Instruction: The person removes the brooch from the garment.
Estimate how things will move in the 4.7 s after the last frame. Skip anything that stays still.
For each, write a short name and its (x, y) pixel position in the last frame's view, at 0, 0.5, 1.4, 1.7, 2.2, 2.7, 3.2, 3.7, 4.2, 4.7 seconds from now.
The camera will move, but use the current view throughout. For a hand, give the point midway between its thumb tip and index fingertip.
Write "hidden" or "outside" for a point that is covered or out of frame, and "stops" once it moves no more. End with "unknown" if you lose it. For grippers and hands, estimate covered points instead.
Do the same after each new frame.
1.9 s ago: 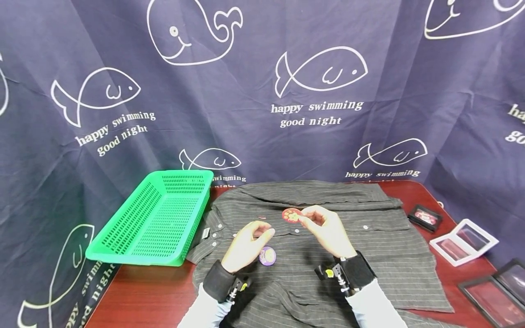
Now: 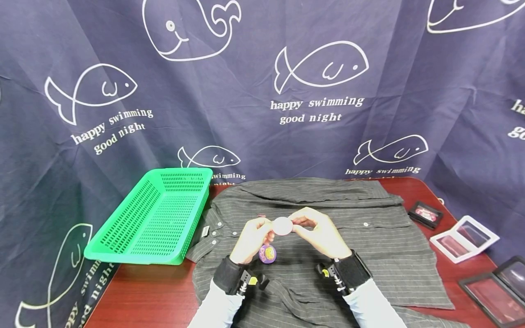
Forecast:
right hand: (296, 225) (301, 215) (287, 229) stops

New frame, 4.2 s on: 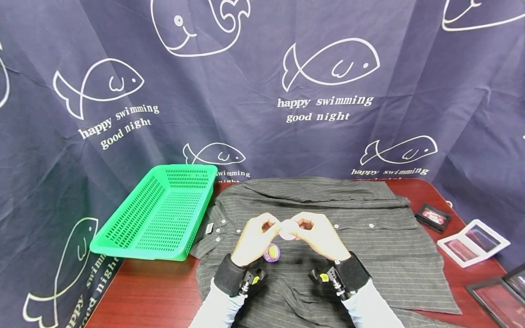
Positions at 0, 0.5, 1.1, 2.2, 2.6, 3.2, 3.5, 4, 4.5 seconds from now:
right hand: (294, 230) (293, 230) (293, 230) (302, 223) (304, 226) (296, 233) (296, 237) (296, 239) (304, 234)

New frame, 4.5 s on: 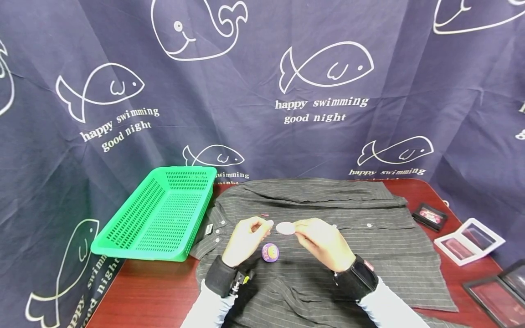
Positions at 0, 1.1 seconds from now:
red round badge: (285, 228) (354, 201)
left hand: (276, 228) (249, 231)
right hand: (301, 233) (367, 209)

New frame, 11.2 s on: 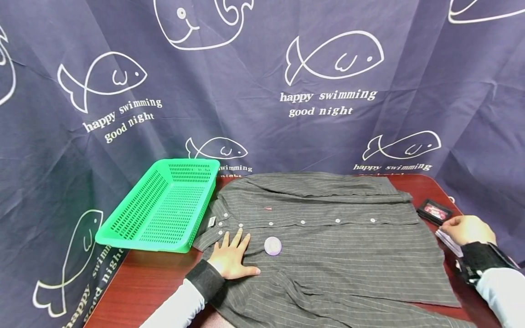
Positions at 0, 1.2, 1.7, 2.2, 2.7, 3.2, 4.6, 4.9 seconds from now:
white hinged display case: (451, 241) (462, 240) stops
right hand: (453, 228) (337, 210) (300, 225) (286, 239) (286, 245) stops

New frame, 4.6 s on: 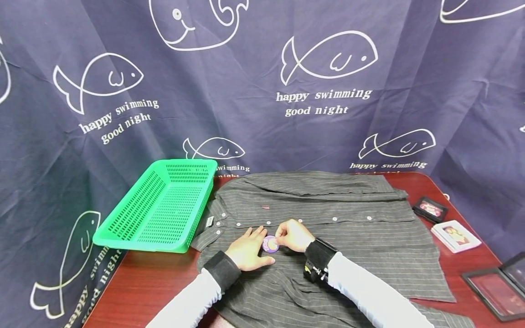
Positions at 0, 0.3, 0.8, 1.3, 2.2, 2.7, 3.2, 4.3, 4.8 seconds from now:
purple round badge: (270, 243) (270, 243) (269, 242) (269, 241) (266, 247) (267, 249) (268, 251) (268, 255) (269, 256)
right hand: (283, 243) (283, 243) (281, 241) (281, 240) (279, 247) (279, 250) (279, 254) (280, 259) (280, 259)

